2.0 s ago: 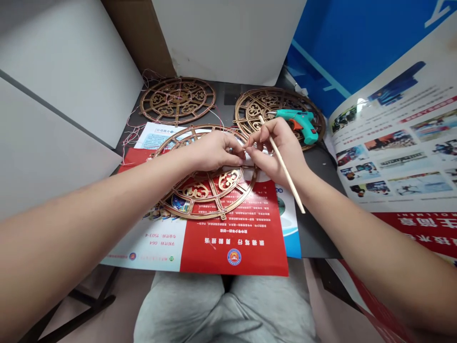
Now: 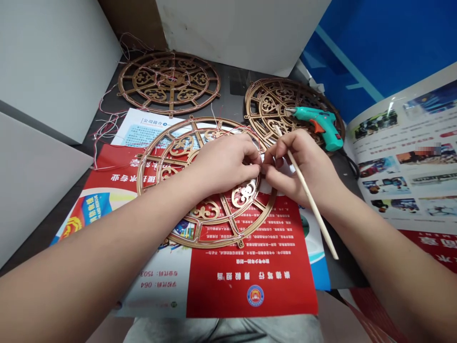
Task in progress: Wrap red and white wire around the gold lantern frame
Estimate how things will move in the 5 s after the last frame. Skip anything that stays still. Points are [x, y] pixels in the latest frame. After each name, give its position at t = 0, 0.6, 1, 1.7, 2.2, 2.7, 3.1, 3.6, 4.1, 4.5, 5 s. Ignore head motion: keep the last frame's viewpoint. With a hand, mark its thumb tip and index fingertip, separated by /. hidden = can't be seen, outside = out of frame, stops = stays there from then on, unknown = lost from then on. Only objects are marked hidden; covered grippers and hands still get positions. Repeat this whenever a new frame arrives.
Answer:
thin wooden stick: [306, 189] [304, 189] [303, 187] [303, 188] [310, 189] [313, 182] [441, 192] [286, 175] [285, 174] [283, 173] [280, 173]
red and white wire: [261, 163] [262, 162] [261, 161] [262, 161] [263, 154] [268, 155] [265, 154] [260, 153] [262, 154] [268, 155] [266, 154]
left hand: [256, 168]/[256, 171] [254, 166]/[257, 170] [254, 168]/[257, 170] [256, 166]/[257, 170] [259, 158]/[266, 154] [267, 159]/[267, 157] [265, 157]/[260, 160] [266, 155]/[260, 160] [268, 156]/[259, 161] [270, 156]/[261, 161] [265, 156]/[262, 159]
right hand: [265, 172]/[279, 158] [266, 172]/[278, 157] [266, 170]/[277, 157] [266, 170]/[280, 157] [267, 169]/[283, 154] [271, 161]/[288, 152] [347, 120]/[306, 160] [265, 170]/[262, 169] [266, 169]/[263, 172] [265, 168]/[275, 177] [263, 166]/[267, 171]

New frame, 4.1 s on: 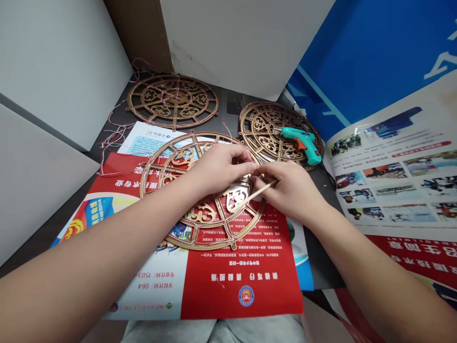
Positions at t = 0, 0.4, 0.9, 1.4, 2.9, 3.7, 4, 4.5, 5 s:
left hand: [259, 168]/[251, 173] [260, 169]/[253, 172] [256, 168]/[253, 171] [247, 175]/[249, 178] stops
right hand: [256, 179]/[254, 182] [256, 178]/[265, 186] [254, 176]/[258, 182] [257, 178]/[258, 182] [258, 181]/[260, 184] [259, 181]/[261, 184] [259, 180]/[261, 183] [258, 181]/[261, 183] [258, 178]/[257, 180]

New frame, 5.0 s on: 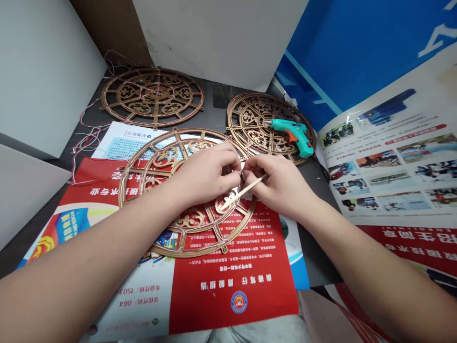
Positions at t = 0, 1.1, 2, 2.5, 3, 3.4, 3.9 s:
thin wooden stick: [261, 178] [264, 176] [266, 175] [267, 174] [271, 173] [276, 174] [287, 174]
red and white wire: [243, 170] [244, 168] [244, 166] [244, 165] [245, 162] [252, 171] [253, 166]
left hand: [238, 174]/[237, 177] [237, 171]/[239, 175] [241, 169]/[244, 173] [238, 167]/[240, 172] [239, 167]/[238, 172] [248, 179]/[243, 182] [250, 166]/[244, 167]
right hand: [248, 176]/[247, 178] [251, 178]/[249, 178] [250, 172]/[249, 175] [252, 173]/[251, 174] [254, 164]/[255, 168] [255, 165]/[257, 170] [260, 162]/[263, 167]

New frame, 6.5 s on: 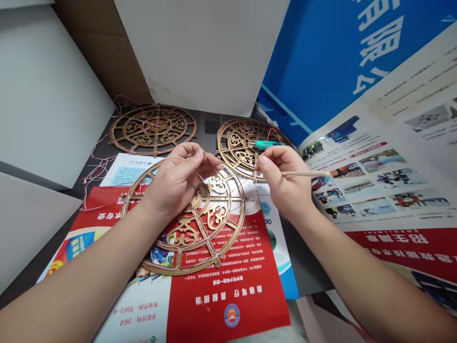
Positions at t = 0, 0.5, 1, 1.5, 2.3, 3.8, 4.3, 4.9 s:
thin wooden stick: [293, 173] [247, 172] [361, 153] [256, 201] [262, 201] [257, 200] [253, 201] [247, 215]
red and white wire: [232, 181] [224, 164] [207, 161] [215, 163] [222, 189] [223, 183] [221, 186] [221, 189]
left hand: [207, 151]/[202, 156] [232, 158]/[235, 157] [214, 140]/[215, 151] [222, 147]/[222, 161] [217, 232]/[216, 182] [231, 246]/[244, 221] unknown
right hand: [260, 158]/[261, 159] [224, 173]/[224, 176] [299, 123]/[255, 154] [223, 193]/[231, 184] [225, 189]/[236, 183] [224, 186]/[234, 178] [225, 187]/[232, 181] [226, 197]/[228, 194]

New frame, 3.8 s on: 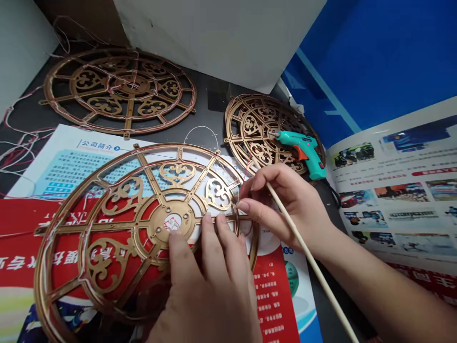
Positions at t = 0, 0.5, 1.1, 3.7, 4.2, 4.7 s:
thin wooden stick: [303, 248] [297, 250] [281, 272] [316, 214] [357, 263] [342, 265]
red and white wire: [236, 200] [232, 203] [233, 209] [241, 204] [245, 207] [250, 221]
right hand: [240, 206]/[256, 194] [239, 206]/[253, 199] [238, 221]/[245, 222] [241, 211]/[270, 190] [250, 222]/[275, 196] [263, 234]/[287, 208]

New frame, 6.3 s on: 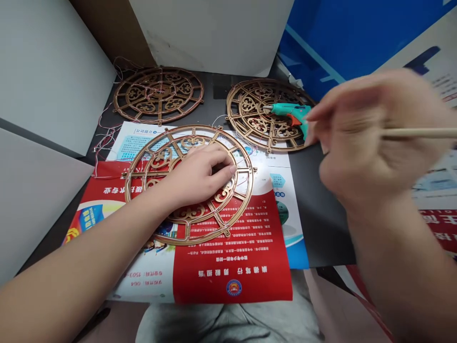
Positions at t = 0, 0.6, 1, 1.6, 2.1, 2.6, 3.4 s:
thin wooden stick: hidden [300, 103] [305, 170] [297, 141] [280, 141] [286, 139] [291, 126]

